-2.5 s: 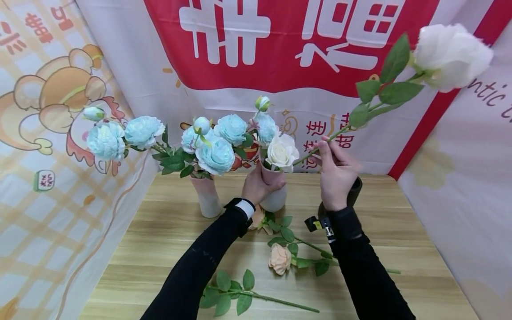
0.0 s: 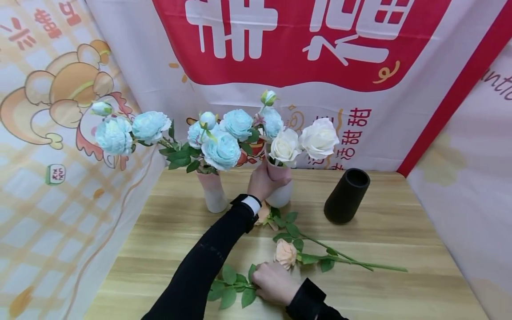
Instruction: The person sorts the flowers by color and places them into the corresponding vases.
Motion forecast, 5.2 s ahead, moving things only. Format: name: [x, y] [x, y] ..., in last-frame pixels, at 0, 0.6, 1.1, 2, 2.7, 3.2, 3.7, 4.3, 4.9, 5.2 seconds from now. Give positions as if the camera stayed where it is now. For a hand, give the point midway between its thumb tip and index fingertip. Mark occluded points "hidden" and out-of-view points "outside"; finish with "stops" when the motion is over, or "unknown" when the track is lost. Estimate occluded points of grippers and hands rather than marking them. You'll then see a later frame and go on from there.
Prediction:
white rose: [237, 285] [238, 284] [248, 280] [278, 241] [312, 202] [344, 169] [399, 142] [420, 147] [350, 142] [319, 150]
right hand: [256, 288] [261, 280] [278, 268] [311, 235] [317, 206] [313, 189] [336, 158] [347, 147] [304, 155] [286, 160]

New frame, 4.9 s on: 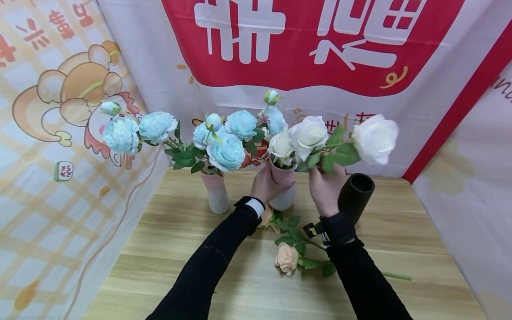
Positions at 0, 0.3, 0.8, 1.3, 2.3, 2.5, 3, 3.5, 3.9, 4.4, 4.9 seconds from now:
white rose: [356, 147] [324, 154] [318, 163] stops
left hand: [281, 169] [280, 169] [280, 168] [281, 167] [287, 200] [303, 202] [333, 191] [349, 186] [353, 187] stops
right hand: [308, 158] [290, 163] [292, 195] [323, 253] [332, 267] [330, 263] [325, 264] [326, 257] [327, 258] stops

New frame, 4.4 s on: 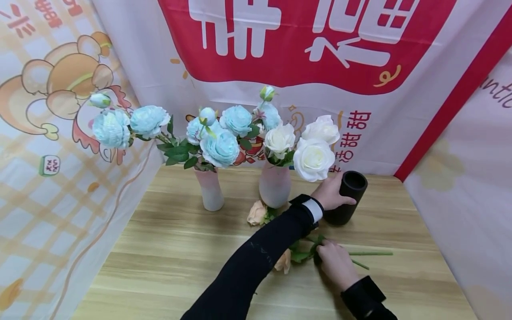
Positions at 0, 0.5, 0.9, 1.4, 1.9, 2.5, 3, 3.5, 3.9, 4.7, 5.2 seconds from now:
peach rose: [304, 255] [304, 255] [307, 279] [320, 270] [341, 242] [421, 199] [446, 190] [453, 178] [442, 172] [397, 151] [371, 172]
right hand: [320, 256] [321, 257] [322, 264] [335, 260] [354, 251] [384, 219] [432, 185] [460, 171] [428, 169] [360, 176] [349, 185]

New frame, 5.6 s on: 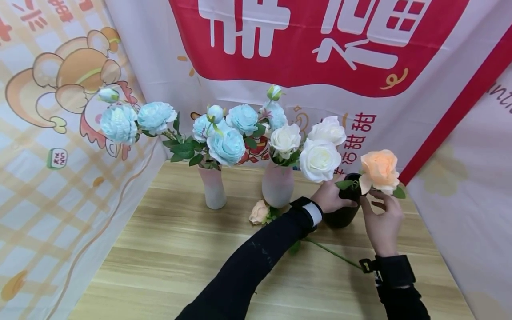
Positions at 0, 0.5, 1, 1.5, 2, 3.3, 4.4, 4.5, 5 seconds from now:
peach rose: [263, 214] [263, 214] [263, 214] [264, 214] [264, 217] [300, 279] [435, 228] [443, 215] [444, 192]
right hand: [361, 195] [327, 230] [305, 246] [301, 246] [299, 247] [325, 266] [371, 217] [375, 214] [426, 185]

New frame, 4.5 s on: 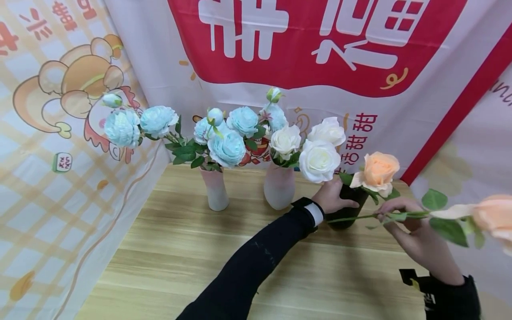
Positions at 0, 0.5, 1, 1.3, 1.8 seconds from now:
peach rose: [444, 214] [446, 191] [461, 186] [450, 184] hidden
right hand: [376, 213] [428, 185] [454, 177] [436, 176] unknown

